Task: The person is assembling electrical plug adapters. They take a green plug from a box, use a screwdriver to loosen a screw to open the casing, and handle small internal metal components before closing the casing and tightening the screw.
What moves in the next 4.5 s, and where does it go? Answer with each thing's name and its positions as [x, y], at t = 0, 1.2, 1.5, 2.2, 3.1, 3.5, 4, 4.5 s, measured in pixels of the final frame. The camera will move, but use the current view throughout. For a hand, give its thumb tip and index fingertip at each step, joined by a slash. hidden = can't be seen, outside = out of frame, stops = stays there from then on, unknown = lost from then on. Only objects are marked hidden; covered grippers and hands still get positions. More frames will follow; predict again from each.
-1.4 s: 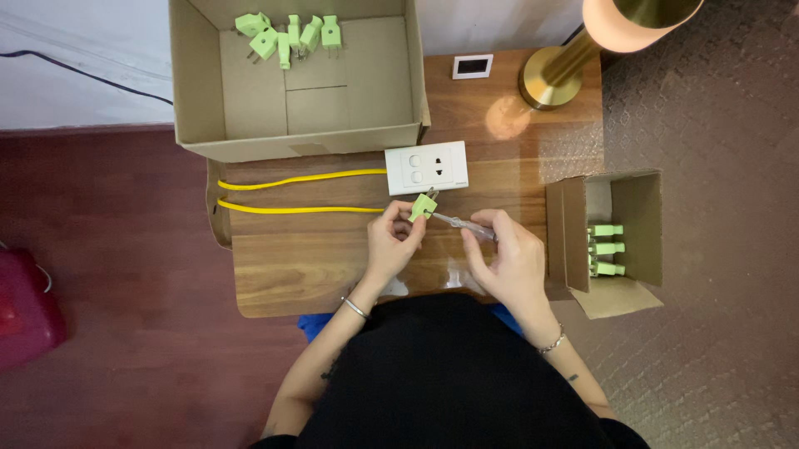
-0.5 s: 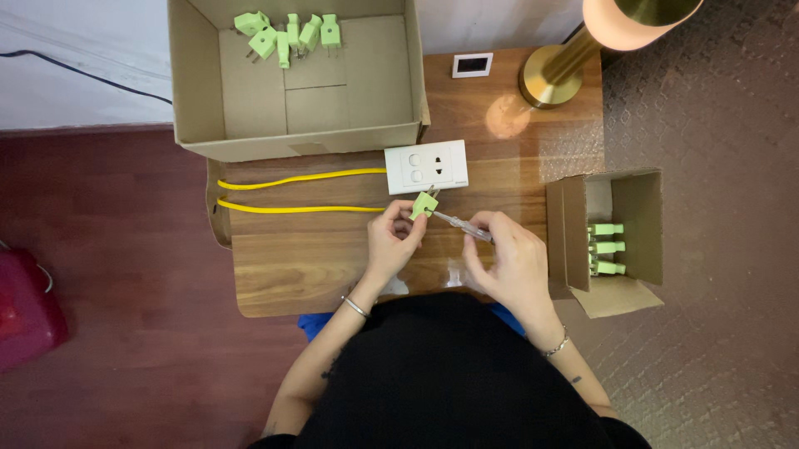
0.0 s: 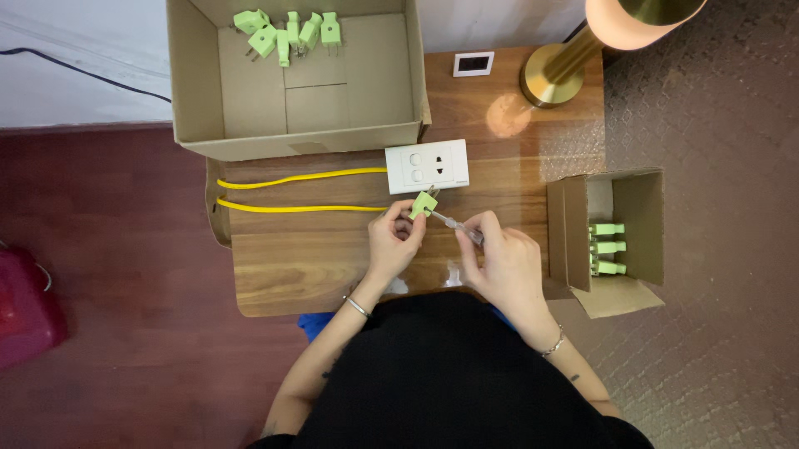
green plug: [424, 205] [426, 206] [426, 208] [423, 208] [426, 206] [425, 208] [422, 211] [484, 214]
clear-handled screwdriver: [458, 226] [464, 229] [463, 230] [452, 225] [472, 223] [492, 201] [492, 181] [486, 177]
left hand: [421, 216]/[420, 205] [424, 219]/[421, 204] [424, 219]/[421, 205] [420, 218]/[420, 207] [420, 218]/[420, 206] [420, 216]/[421, 208] [422, 224]/[420, 209] [484, 223]/[481, 205]
right hand: [461, 238]/[470, 232] [467, 243]/[469, 232] [468, 243]/[469, 234] [460, 238]/[468, 233] [475, 230]/[482, 226] [500, 216]/[510, 212] [490, 191]/[501, 189] [488, 189]/[498, 182]

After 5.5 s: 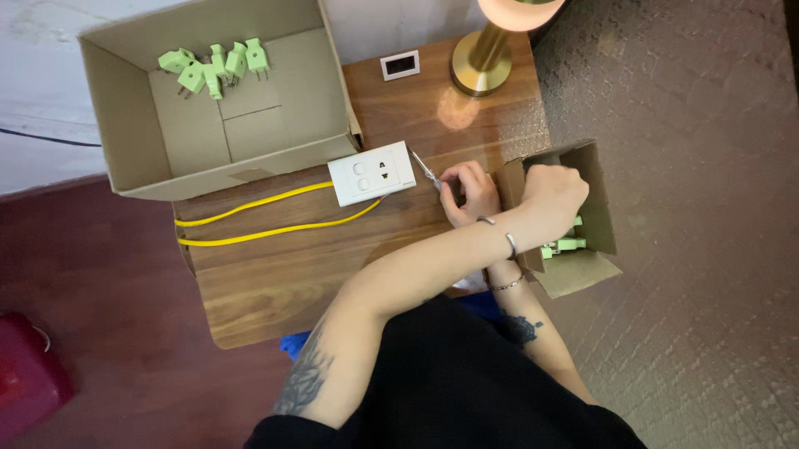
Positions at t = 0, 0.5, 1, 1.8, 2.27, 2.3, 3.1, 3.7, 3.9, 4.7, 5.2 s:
green plug: [256, 57] [256, 57] [256, 57] [256, 57] [256, 57] [256, 57] [256, 57] [256, 57] [255, 42] [329, 132] [387, 224]
left hand: [561, 205]/[560, 203] [562, 206]/[565, 194] [564, 210]/[562, 212] [559, 211]/[559, 212] [567, 210]/[568, 213] [570, 209]/[570, 213] [583, 200]/[553, 196] [242, 64]/[244, 59] [261, 55]/[241, 46] [324, 158]/[308, 126] [386, 243]/[369, 224]

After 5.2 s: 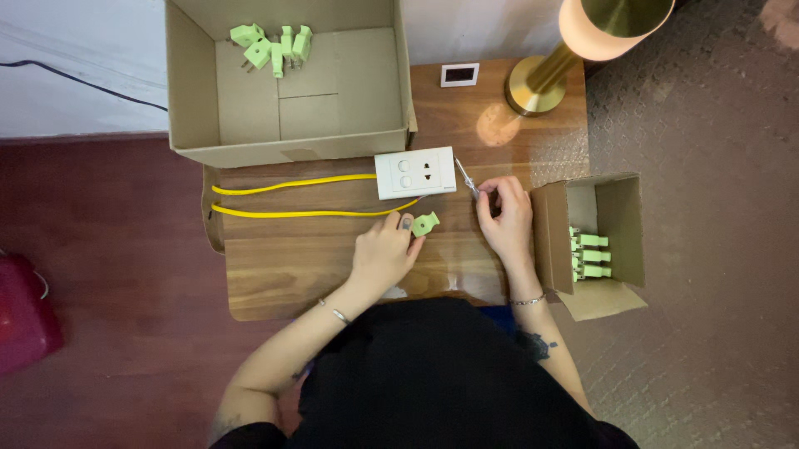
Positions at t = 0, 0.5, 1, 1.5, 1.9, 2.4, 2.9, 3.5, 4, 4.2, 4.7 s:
clear-handled screwdriver: [469, 183] [471, 183] [470, 182] [471, 183] [474, 188] [476, 189] [495, 192] [451, 201] [447, 200] stops
left hand: [421, 243]/[406, 222] [420, 245]/[431, 227] [411, 238]/[430, 219] [434, 236]/[427, 211] [427, 230]/[423, 210] stops
right hand: [481, 195]/[481, 190] [482, 194]/[482, 189] [481, 194]/[481, 188] [481, 194]/[482, 190] [470, 201]/[486, 195] [475, 200]/[488, 197] [487, 193]/[502, 191] [437, 204]/[444, 194] [435, 203]/[436, 191] [431, 205]/[434, 191] [427, 204]/[435, 191]

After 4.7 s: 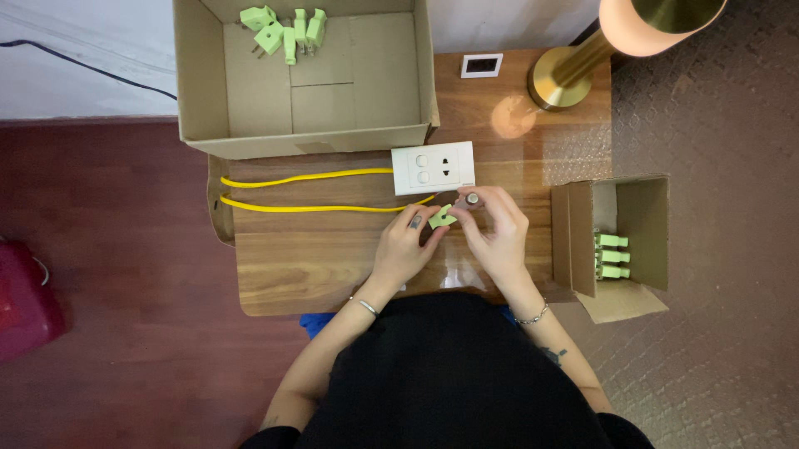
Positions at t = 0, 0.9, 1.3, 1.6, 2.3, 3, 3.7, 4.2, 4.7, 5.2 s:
clear-handled screwdriver: [468, 202] [457, 221] [462, 219] [463, 214] [454, 223] [457, 220] [460, 217] [458, 214] [463, 226] [457, 215]
right hand: [450, 205]/[459, 192] [468, 219]/[439, 206] [445, 227]/[457, 212] [462, 213]/[448, 212] [442, 233]/[446, 219] [435, 232]/[449, 213] [440, 237]/[448, 202] [458, 219]/[442, 211] [439, 240]/[451, 217] [455, 222]/[439, 212]

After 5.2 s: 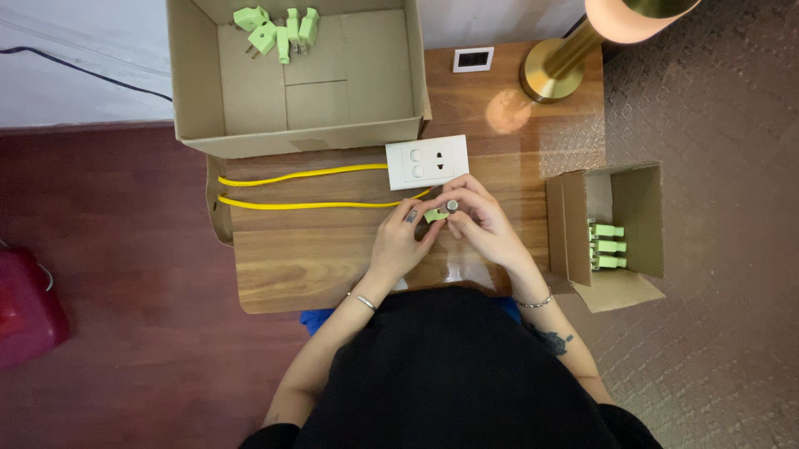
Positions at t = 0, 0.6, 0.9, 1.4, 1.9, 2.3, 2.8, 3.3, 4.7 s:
clear-handled screwdriver: [451, 206] [450, 205] [450, 206] [509, 196] [498, 164] stops
right hand: [448, 213]/[433, 204] [440, 214]/[438, 198] [441, 213]/[438, 199] [497, 195]/[503, 185] [500, 179]/[505, 177] [495, 180]/[501, 174] [498, 185]/[497, 180] [466, 205]/[462, 202] [445, 233]/[447, 213]

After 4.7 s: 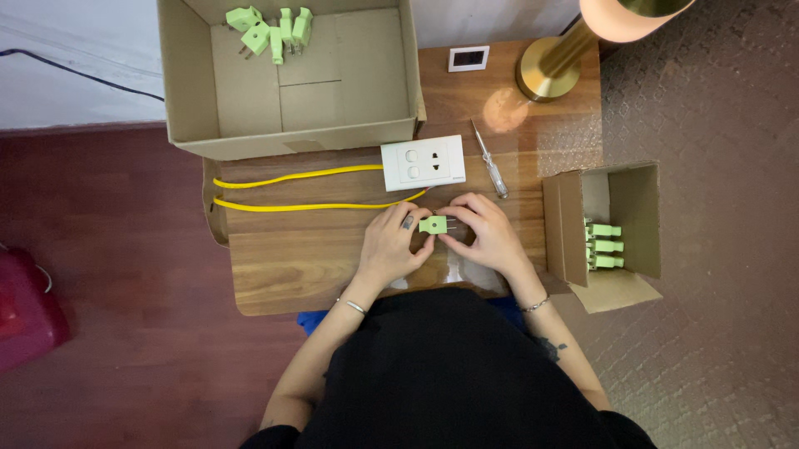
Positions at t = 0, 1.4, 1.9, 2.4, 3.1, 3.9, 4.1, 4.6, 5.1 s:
right hand: [440, 234]/[442, 213] [460, 209]/[454, 204] [460, 210]/[449, 203] [460, 211]/[450, 206] [462, 207]/[460, 200] [455, 220]/[454, 216] [452, 219]/[452, 217] [455, 219]/[454, 217] [465, 213]/[467, 213]

